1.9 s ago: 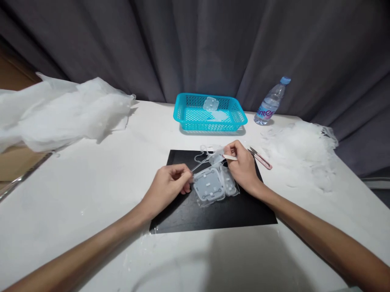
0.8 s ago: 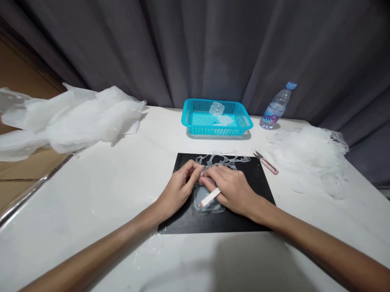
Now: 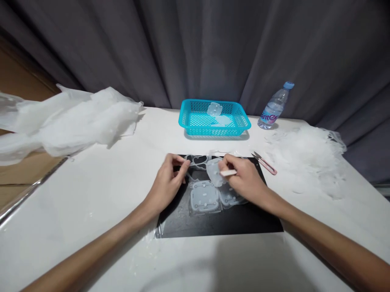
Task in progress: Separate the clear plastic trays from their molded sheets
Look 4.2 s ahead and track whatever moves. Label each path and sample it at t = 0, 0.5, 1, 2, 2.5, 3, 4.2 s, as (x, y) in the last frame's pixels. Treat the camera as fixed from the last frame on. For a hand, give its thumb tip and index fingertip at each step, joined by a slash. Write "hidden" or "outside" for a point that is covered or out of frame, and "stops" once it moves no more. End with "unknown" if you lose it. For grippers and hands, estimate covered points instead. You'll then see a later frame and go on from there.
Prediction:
white craft knife: (230, 173) (222, 192) (225, 181) (223, 187) (230, 181) (225, 180) (225, 168)
small clear plastic tray: (215, 172) (196, 181) (196, 176) (200, 182) (198, 182) (199, 185) (209, 187)
left hand: (190, 161)/(184, 166) (206, 179)/(205, 171) (201, 168)/(199, 174) (215, 185)/(207, 178) (209, 178)/(206, 181) (214, 181)/(210, 187) (212, 192)/(213, 192)
right hand: (223, 168)/(226, 176) (208, 181)/(209, 183) (212, 183)/(211, 183) (217, 177)/(217, 178) (211, 181)/(210, 180) (218, 174)/(217, 175) (218, 164)/(218, 166)

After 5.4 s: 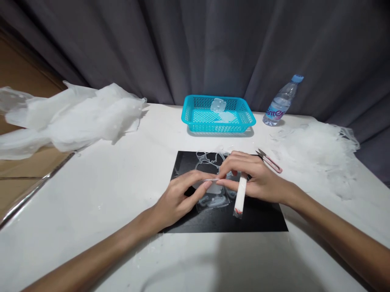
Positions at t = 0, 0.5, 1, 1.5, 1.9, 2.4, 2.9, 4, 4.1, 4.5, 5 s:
white craft knife: (241, 193) (241, 194) (239, 193) (237, 193) (245, 176) (243, 172) stops
pink thread snips: (269, 161) (269, 161) (269, 161) (269, 161) (269, 161) (267, 157) (253, 168) (234, 199) stops
small clear plastic tray: (210, 182) (209, 184) (205, 185) (204, 184) (205, 186) (204, 186) (207, 192) (215, 203) stops
left hand: (207, 185)/(217, 181) (207, 187)/(216, 183) (206, 188)/(215, 181) (206, 183)/(211, 181) (207, 185)/(213, 184) (209, 180)/(210, 183) (210, 186)/(214, 187) (214, 200)/(221, 202) stops
right hand: (219, 183)/(220, 183) (219, 183)/(221, 184) (215, 182)/(219, 184) (214, 181)/(214, 183) (224, 175)/(224, 172) (259, 156)/(261, 153) (252, 161)/(247, 166) (234, 202)/(221, 199) (233, 202)/(221, 198) (233, 201)/(221, 198) (233, 201)/(223, 202)

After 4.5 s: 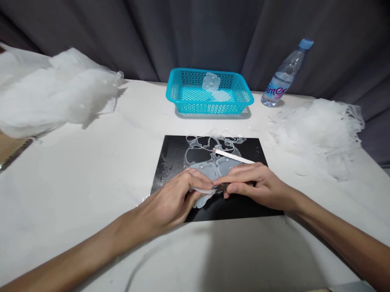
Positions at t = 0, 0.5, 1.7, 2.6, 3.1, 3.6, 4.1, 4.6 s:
pink thread snips: (225, 187) (225, 188) (249, 187) (242, 171) (237, 173) (238, 173) (243, 165) (242, 171)
small clear plastic tray: (204, 194) (204, 193) (205, 189) (211, 182) (214, 181) (216, 193) (218, 207) (219, 196)
left hand: (202, 189)/(210, 192) (202, 190)/(210, 191) (199, 186)/(206, 187) (200, 190)/(214, 183) (209, 193)/(218, 182) (206, 184)/(218, 174) (204, 185)/(216, 186) (211, 195)/(222, 193)
right hand: (225, 190)/(211, 187) (225, 191)/(214, 192) (225, 201)/(225, 197) (215, 183)/(216, 183) (211, 191)/(218, 179) (218, 194)/(217, 181) (225, 186)/(224, 172) (219, 178)/(224, 169)

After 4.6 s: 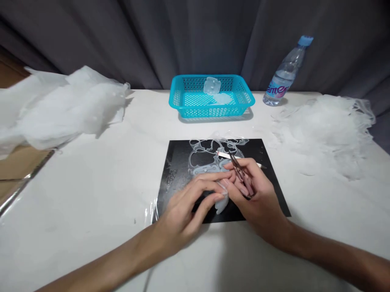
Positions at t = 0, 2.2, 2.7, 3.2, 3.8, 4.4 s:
pink thread snips: (241, 174) (221, 179) (223, 177) (231, 166) (247, 138) (258, 138)
small clear plastic tray: (221, 199) hidden hidden hidden (207, 180) (212, 182)
right hand: (221, 181)/(225, 172) (227, 184)/(216, 192) (227, 183)/(227, 201) (234, 167)/(232, 184) (240, 151)/(238, 146) (217, 182)/(215, 184)

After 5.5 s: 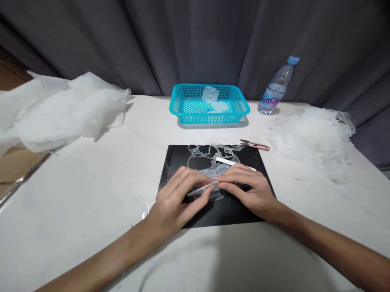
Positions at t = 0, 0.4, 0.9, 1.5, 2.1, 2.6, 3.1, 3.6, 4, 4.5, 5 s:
white craft knife: (236, 165) (236, 165) (230, 163) (251, 157) (256, 168) (254, 183) (249, 191) (246, 200) (251, 198) (246, 203) (255, 185)
small clear plastic tray: (205, 188) (202, 190) (197, 141) (220, 106) stops
clear molded sheet of trays: (214, 170) (214, 170) (214, 170) (217, 169) (210, 159) stops
left hand: (209, 189)/(212, 187) (207, 190)/(211, 183) (203, 123)/(198, 129) (224, 191)/(224, 166) (206, 180)/(215, 166) (206, 197)/(218, 178) (208, 195)/(218, 179) (211, 200)/(219, 182) (211, 196)/(219, 178) (213, 200)/(219, 180) (210, 200)/(218, 178)
right hand: (223, 182)/(214, 178) (253, 158)/(247, 170) (228, 162)/(227, 151) (245, 144)/(251, 155) (231, 169)/(231, 170) (225, 179)/(222, 179) (225, 183)/(219, 184) (222, 182)/(216, 183) (225, 183)/(220, 184) (224, 184)/(217, 185) (227, 179)/(227, 183)

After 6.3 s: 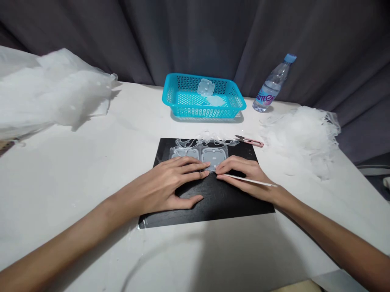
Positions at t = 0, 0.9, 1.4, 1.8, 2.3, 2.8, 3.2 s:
white craft knife: (246, 179) (250, 177) (250, 176) (249, 177) (250, 173) (250, 176) (258, 169)
right hand: (221, 178)/(218, 179) (224, 177)/(221, 179) (224, 176)/(220, 176) (227, 176)/(222, 180) (227, 175)/(224, 177) (225, 175)/(223, 177) (232, 171)/(232, 175)

